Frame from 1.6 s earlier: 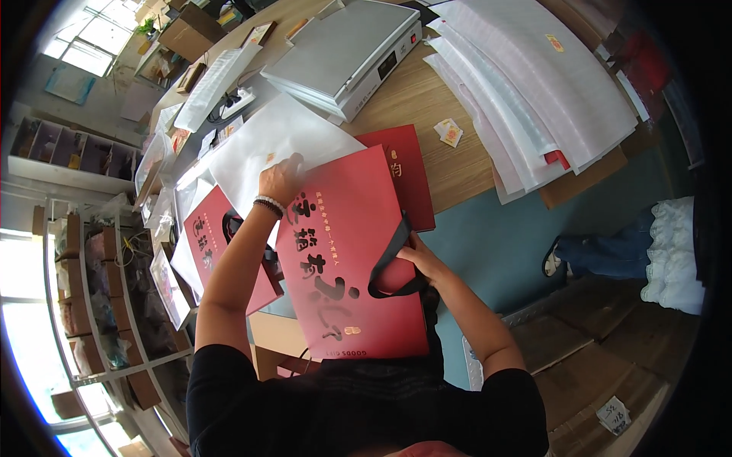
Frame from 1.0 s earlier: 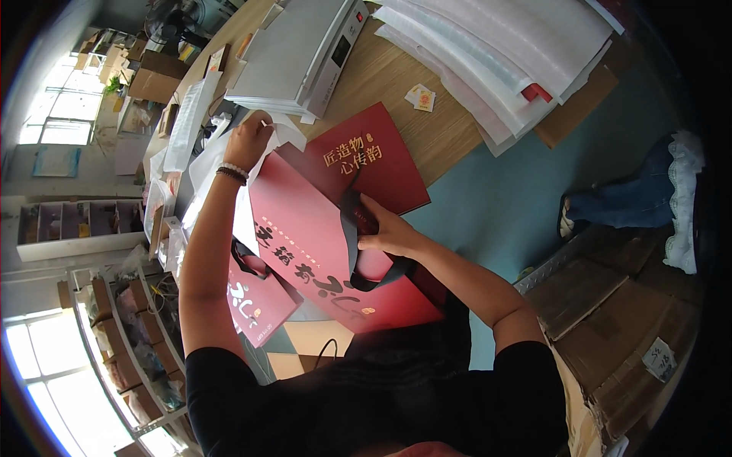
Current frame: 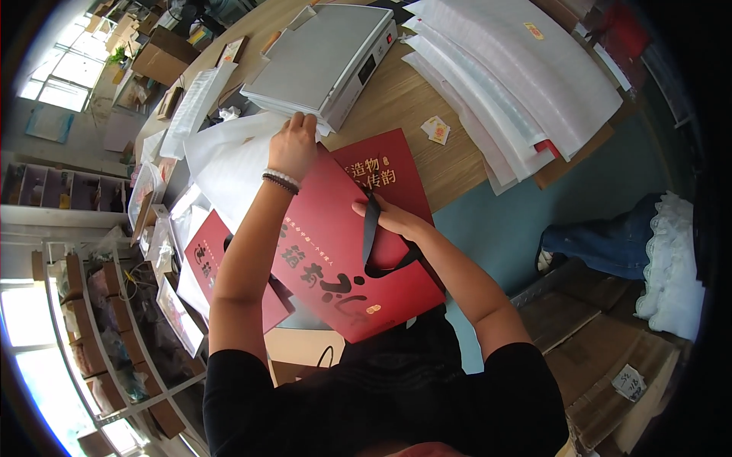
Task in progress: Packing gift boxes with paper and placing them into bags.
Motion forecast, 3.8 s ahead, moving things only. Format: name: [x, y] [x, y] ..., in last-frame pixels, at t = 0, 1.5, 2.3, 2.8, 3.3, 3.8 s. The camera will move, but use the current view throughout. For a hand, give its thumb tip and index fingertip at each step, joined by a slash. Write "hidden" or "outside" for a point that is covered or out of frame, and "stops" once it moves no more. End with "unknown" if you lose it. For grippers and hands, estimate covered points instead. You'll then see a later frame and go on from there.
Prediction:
red gift bag with black handles: [349, 246] [319, 235] [318, 234] [326, 235] [326, 231] [320, 231]
white foam sleeve: [234, 166] [235, 161] [239, 159] [241, 151] [245, 153] [239, 156]
left hand: [311, 129]/[311, 127] [242, 232]/[258, 223] [245, 230]/[260, 222] [242, 217]/[254, 213] [249, 226]/[265, 221] [239, 214]/[255, 213]
right hand: [355, 211]/[362, 199] [293, 135]/[314, 108] [308, 120]/[306, 114] [323, 131]/[323, 122] [322, 125]/[323, 123] [325, 125]/[325, 121]

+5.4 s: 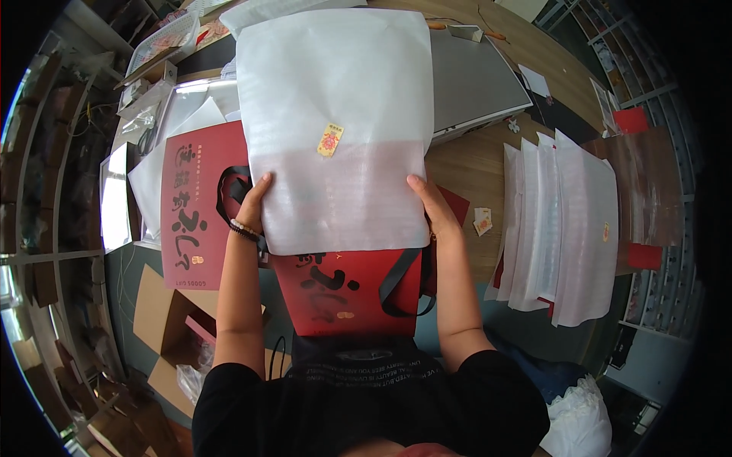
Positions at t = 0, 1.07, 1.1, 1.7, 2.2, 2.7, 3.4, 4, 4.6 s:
red gift bag with black handles: [349, 268] [360, 258] [364, 259] [352, 278] [350, 334] [377, 322] [360, 353] [397, 350] [583, 377]
white foam sleeve: [337, 137] [359, 183] [364, 184] [347, 250] [360, 275] [364, 254] [356, 260] [385, 296] [572, 321]
left hand: [269, 176]/[283, 179] [291, 277]/[298, 244] [291, 283]/[299, 249] [295, 336]/[297, 308] [253, 320]/[263, 303] [249, 316]/[274, 295] [277, 357]/[292, 326] [309, 370]/[312, 330] [516, 387]/[530, 363]
right hand: [415, 177]/[414, 161] [442, 288]/[431, 249] [442, 291]/[431, 254] [421, 329]/[410, 301] [428, 333]/[429, 304] [465, 305]/[481, 292] [446, 380]/[458, 360] [458, 400]/[473, 339] [545, 444]/[571, 422]

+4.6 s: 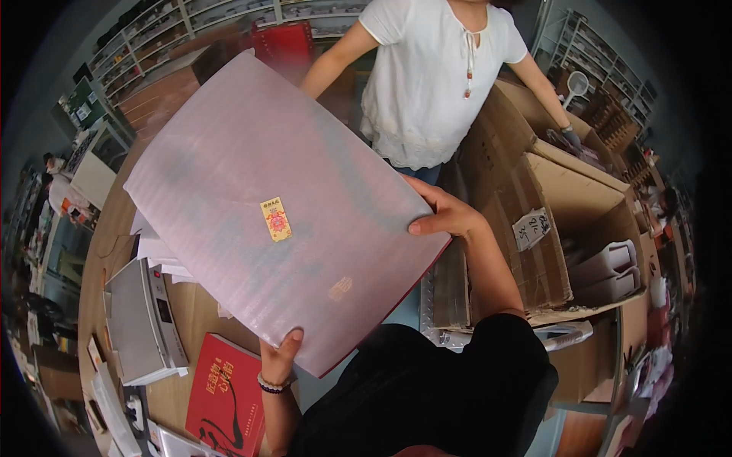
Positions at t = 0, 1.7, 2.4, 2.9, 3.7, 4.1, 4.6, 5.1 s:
white foam sleeve: [284, 211] [198, 214] stops
red gift bag with black handles: outside outside outside [206, 456] [249, 397] [242, 384] stops
white foam sleeve: [114, 411] [114, 411] [114, 411] [114, 411] [101, 408] hidden outside outside
left hand: [300, 331]/[285, 306] [263, 415]/[260, 409] outside outside/[276, 452] [112, 428]/[116, 429] unknown
right hand: [418, 233]/[395, 179] [289, 256]/[284, 257] outside [185, 373]/[183, 373] [222, 323]/[217, 315] [110, 373]/[85, 338] outside outside

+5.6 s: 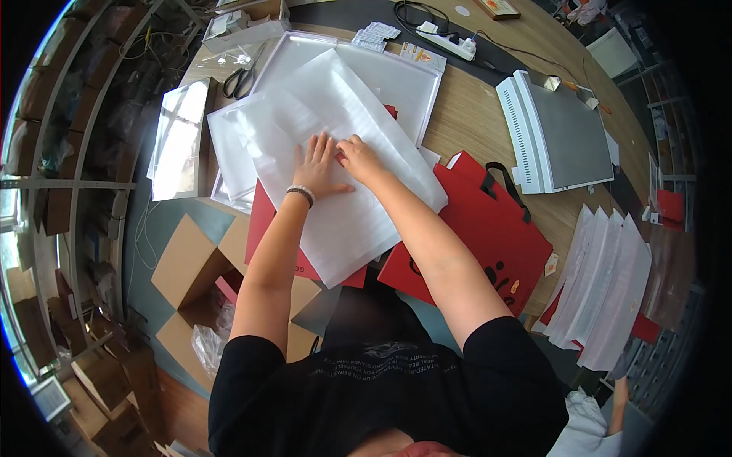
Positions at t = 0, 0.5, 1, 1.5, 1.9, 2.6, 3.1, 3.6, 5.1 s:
white foam sleeve: [337, 166] [326, 160] [331, 155] [347, 161] [349, 161] [373, 185] [550, 254] stops
foam-wrapped red gift bag: hidden hidden hidden [603, 280] [603, 280] [603, 280] [593, 283] [611, 308] outside
left hand: [350, 192]/[329, 140] [352, 195]/[330, 144] [346, 196]/[324, 144] [328, 185]/[318, 140] [323, 182]/[315, 139] [352, 171]/[352, 128] [589, 298]/[584, 278] [617, 311]/[606, 302] [577, 442]/[567, 446]
right hand: [343, 159]/[342, 151] [342, 167]/[337, 153] [331, 159]/[331, 149] [336, 159]/[341, 152] [317, 154]/[322, 144] [574, 326]/[572, 317] [615, 329]/[608, 320] [624, 351]/[618, 331] outside

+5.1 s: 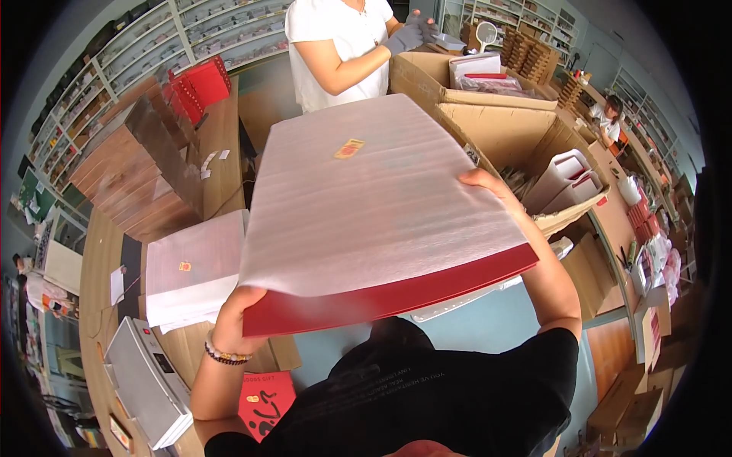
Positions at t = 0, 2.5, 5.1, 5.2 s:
white foam sleeve: outside outside [254, 449] [250, 445]
foam-wrapped red gift bag: [372, 206] [301, 33] hidden hidden
left hand: [249, 288]/[277, 270] [306, 360]/[291, 356] [265, 442]/[242, 453] [266, 441]/[242, 452]
right hand: [462, 176]/[443, 175] [324, 143]/[286, 134] [253, 446]/[249, 448] [252, 445]/[248, 447]

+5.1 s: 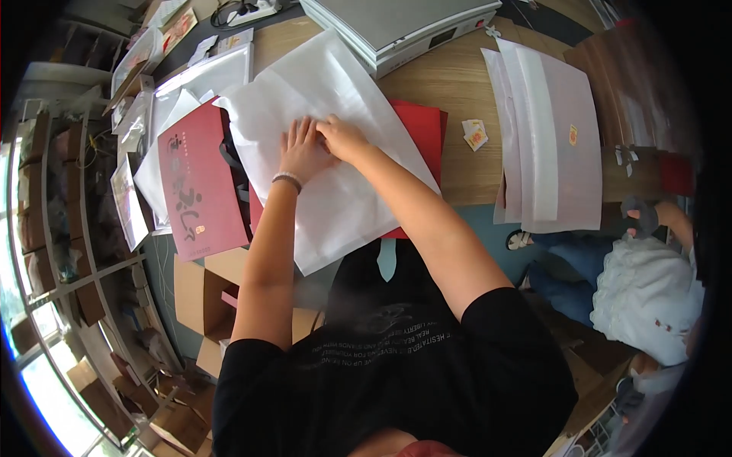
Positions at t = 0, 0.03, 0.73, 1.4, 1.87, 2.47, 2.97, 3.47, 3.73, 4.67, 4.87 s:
small yellow sticker: [477, 137] [477, 137] [477, 137] [470, 165] [465, 186] [378, 188] [349, 195] [336, 191] [337, 196] [341, 142] [340, 141]
right hand: [326, 138]/[322, 130] [327, 138]/[323, 130] [333, 142]/[332, 132] [467, 130]/[430, 119] [461, 202]/[460, 191] [378, 194]/[379, 176] [349, 190]/[348, 182] [337, 187]/[337, 181] [337, 196]/[339, 189] [340, 131]/[347, 130] [341, 133]/[347, 132]

